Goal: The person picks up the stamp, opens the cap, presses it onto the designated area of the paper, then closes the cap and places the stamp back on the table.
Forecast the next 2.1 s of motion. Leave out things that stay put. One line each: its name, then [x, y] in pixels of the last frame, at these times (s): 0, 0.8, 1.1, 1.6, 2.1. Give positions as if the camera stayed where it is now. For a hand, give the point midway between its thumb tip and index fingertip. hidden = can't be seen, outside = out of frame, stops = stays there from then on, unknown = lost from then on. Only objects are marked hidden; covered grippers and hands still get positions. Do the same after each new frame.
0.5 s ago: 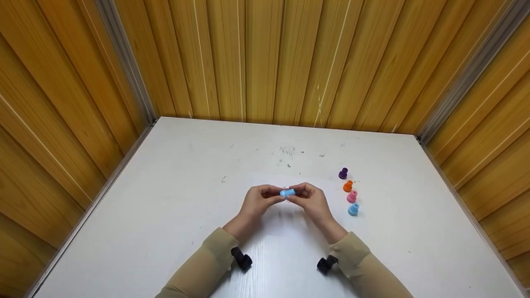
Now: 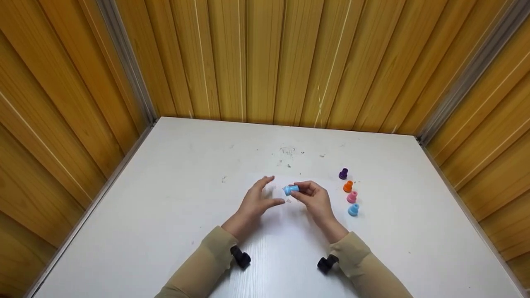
light blue stamp: [291, 190] [306, 177] [341, 160] [364, 168] hidden
right hand: [296, 192] [314, 178] [347, 160] [368, 169] unknown

